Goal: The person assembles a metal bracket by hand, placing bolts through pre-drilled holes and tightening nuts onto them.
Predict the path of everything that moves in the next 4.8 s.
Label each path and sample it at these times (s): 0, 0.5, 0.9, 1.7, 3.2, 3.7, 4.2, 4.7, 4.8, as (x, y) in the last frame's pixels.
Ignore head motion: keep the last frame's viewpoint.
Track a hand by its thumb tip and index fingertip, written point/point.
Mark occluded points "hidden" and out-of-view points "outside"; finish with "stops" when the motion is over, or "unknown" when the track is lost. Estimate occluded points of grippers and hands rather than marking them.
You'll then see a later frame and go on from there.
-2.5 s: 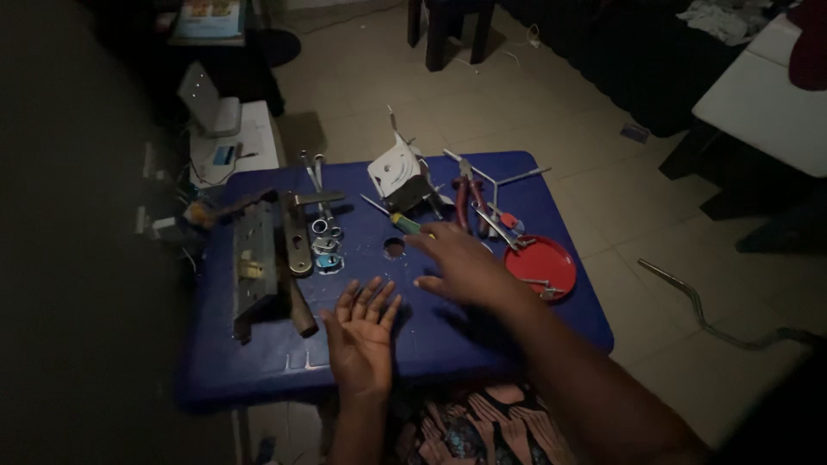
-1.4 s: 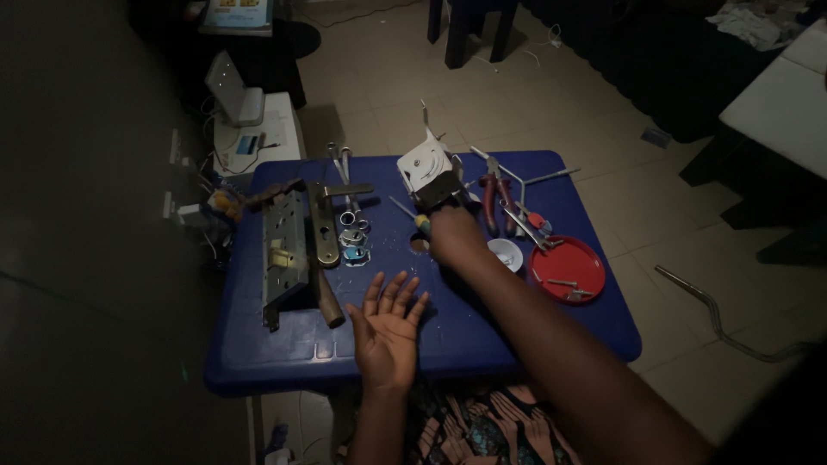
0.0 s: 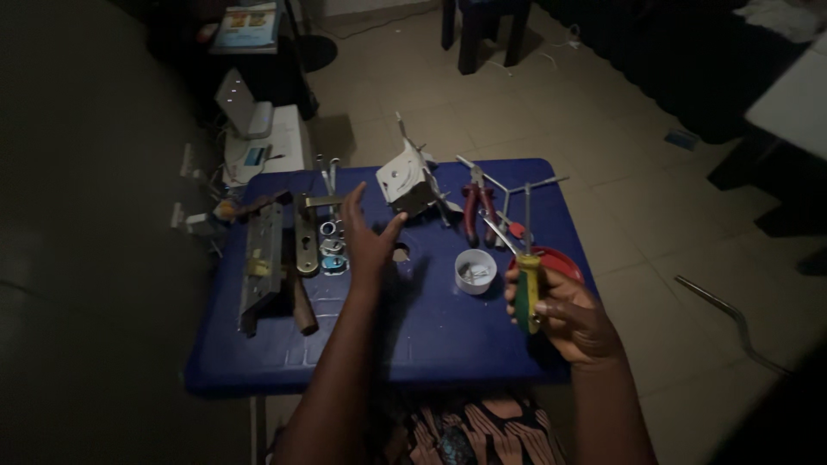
green and yellow screwdriver: (529, 274) (516, 279) (502, 284) (508, 290) (486, 310) (520, 304) (505, 308) (498, 307) (497, 308)
white metal bracket: (411, 178) (411, 178) (411, 178) (415, 181) (404, 273) (445, 270) (441, 270) (404, 308) (397, 306)
left hand: (404, 217)/(362, 184) (406, 218)/(360, 181) (417, 209)/(360, 156) (408, 205)/(379, 151) (429, 291)/(372, 243) (411, 274)/(391, 227) (345, 271)/(348, 245) (329, 297)/(331, 267) (319, 294)/(330, 258)
right hand: (538, 306)/(514, 274) (527, 312)/(506, 275) (514, 313)/(491, 283) (517, 319)/(497, 285) (449, 322)/(465, 285) (495, 305)/(502, 291) (495, 307)/(490, 298) (471, 306)/(474, 302) (468, 303)/(474, 294)

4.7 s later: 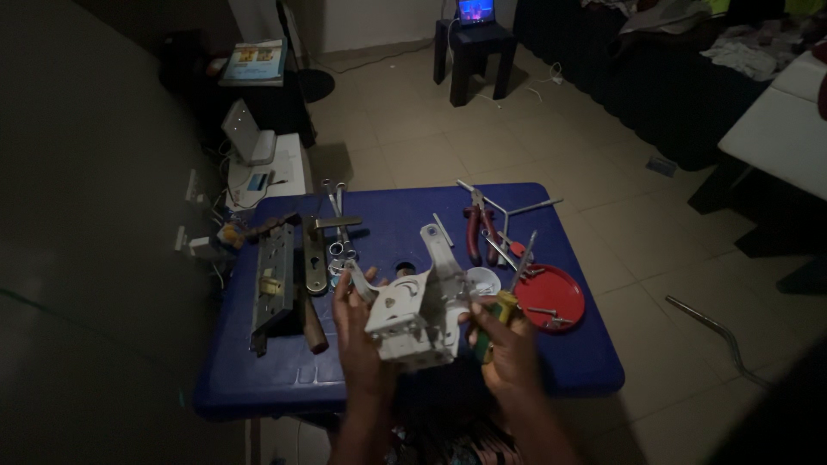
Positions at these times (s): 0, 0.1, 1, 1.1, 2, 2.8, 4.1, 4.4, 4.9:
green and yellow screwdriver: (500, 309) (500, 308) (415, 313) (417, 312) (473, 208) (441, 207) (449, 222) stops
white metal bracket: (413, 310) (408, 308) (383, 247) (378, 244) (366, 252) (367, 251) (387, 250) (386, 251) (387, 242)
small silver wrench: (507, 257) (507, 257) (507, 257) (507, 257) hidden hidden (500, 247) (506, 234) (413, 295)
left hand: (349, 297)/(347, 272) (340, 294)/(346, 264) (336, 269)/(375, 252) (334, 258)/(376, 235) (331, 256)/(361, 230) (338, 256)/(366, 235) (348, 254)/(378, 237) stops
right hand: (474, 309)/(477, 306) (472, 306)/(478, 297) (402, 308)/(405, 283) (401, 306)/(402, 282) (466, 229)/(476, 191) (449, 224)/(450, 205) (510, 260)/(502, 234) (514, 245)/(500, 225) (430, 307)/(419, 289)

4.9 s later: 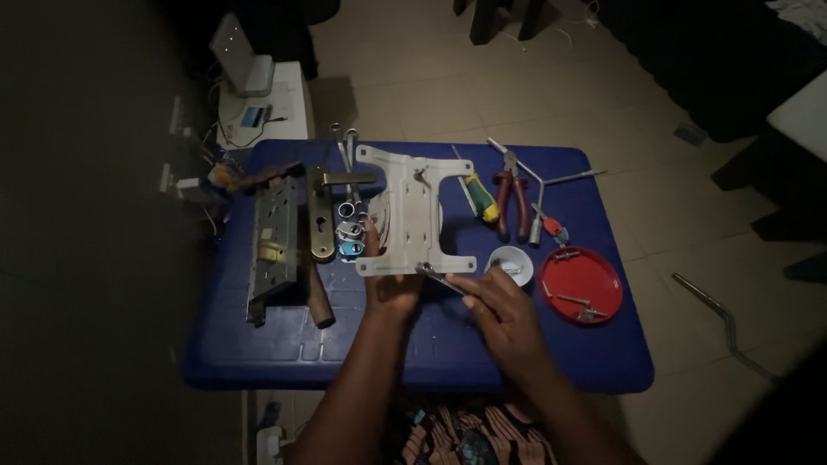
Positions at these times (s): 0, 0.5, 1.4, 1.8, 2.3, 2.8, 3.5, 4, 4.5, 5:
small silver wrench: (446, 282) (443, 283) (432, 285) (430, 288) (437, 292) (439, 280) (449, 291) (447, 270) (438, 268) (435, 270)
right hand: (467, 299)/(454, 277) (459, 302)/(448, 276) (443, 303)/(434, 277) (439, 303)/(435, 279) (436, 302)/(436, 275) (450, 290)/(441, 264) (446, 296)/(447, 270) (459, 275)/(441, 257) (452, 270)/(432, 256) (451, 269)/(426, 261)

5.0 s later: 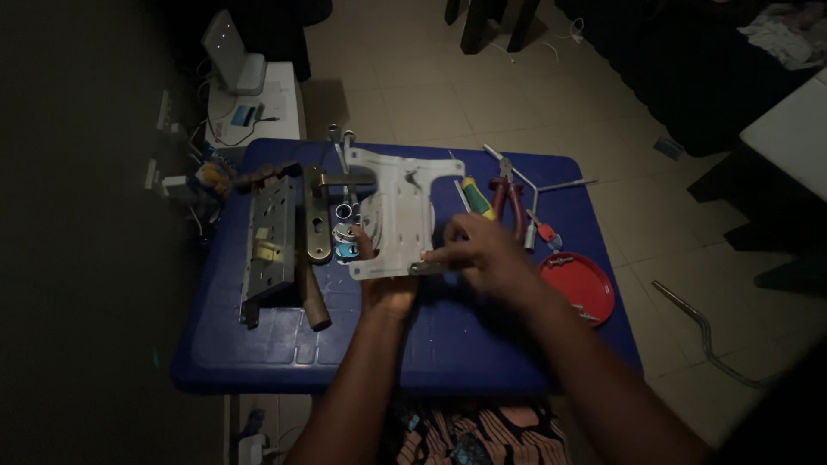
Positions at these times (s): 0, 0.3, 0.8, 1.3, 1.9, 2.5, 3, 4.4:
small silver wrench: (434, 267) (430, 274) (438, 277) (439, 267) (435, 261) (423, 263) (430, 284) (426, 266)
right hand: (447, 267)/(423, 259) (435, 289)/(424, 265) (446, 308)/(435, 267) (451, 276)/(434, 258) (444, 264)/(426, 255) (436, 276)/(423, 260) (435, 315)/(430, 263) (434, 285)/(426, 262)

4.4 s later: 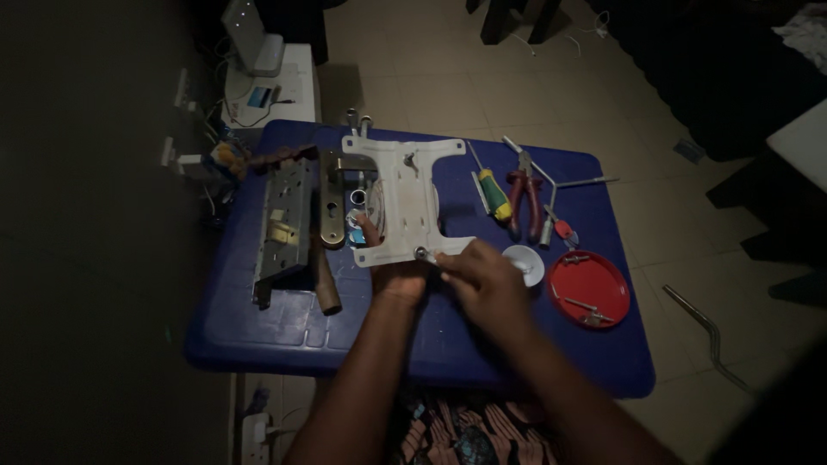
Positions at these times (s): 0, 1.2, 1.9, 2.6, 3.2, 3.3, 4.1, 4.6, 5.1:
small silver wrench: (437, 261) (438, 274) (453, 266) (442, 275) (440, 272) (438, 268) (463, 253) (443, 282) (441, 281)
right hand: (444, 281)/(437, 257) (456, 303)/(432, 263) (475, 284)/(456, 255) (450, 303)/(438, 259) (455, 301)/(435, 261) (474, 293)/(433, 261) (473, 282)/(459, 238) (447, 306)/(442, 263) (444, 305)/(435, 266)

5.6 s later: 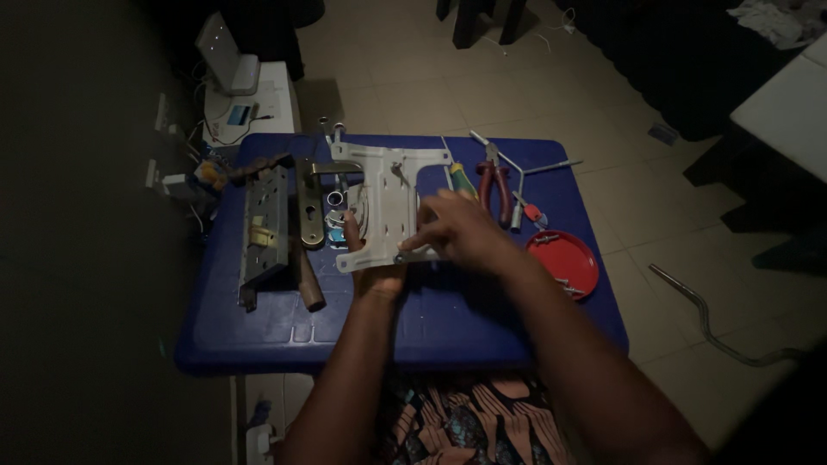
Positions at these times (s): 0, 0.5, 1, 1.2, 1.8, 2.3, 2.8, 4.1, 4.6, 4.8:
small silver wrench: (417, 253) (435, 232) (431, 265) (425, 269) (420, 272) (420, 256) (413, 248) (418, 262) (418, 270) (417, 272)
right hand: (426, 248)/(403, 247) (451, 240)/(427, 225) (442, 291)/(428, 247) (434, 296)/(421, 254) (425, 299)/(417, 255) (459, 269)/(420, 254) (435, 248)/(412, 243) (429, 297)/(416, 249) (421, 302)/(414, 251) (415, 307)/(416, 252)

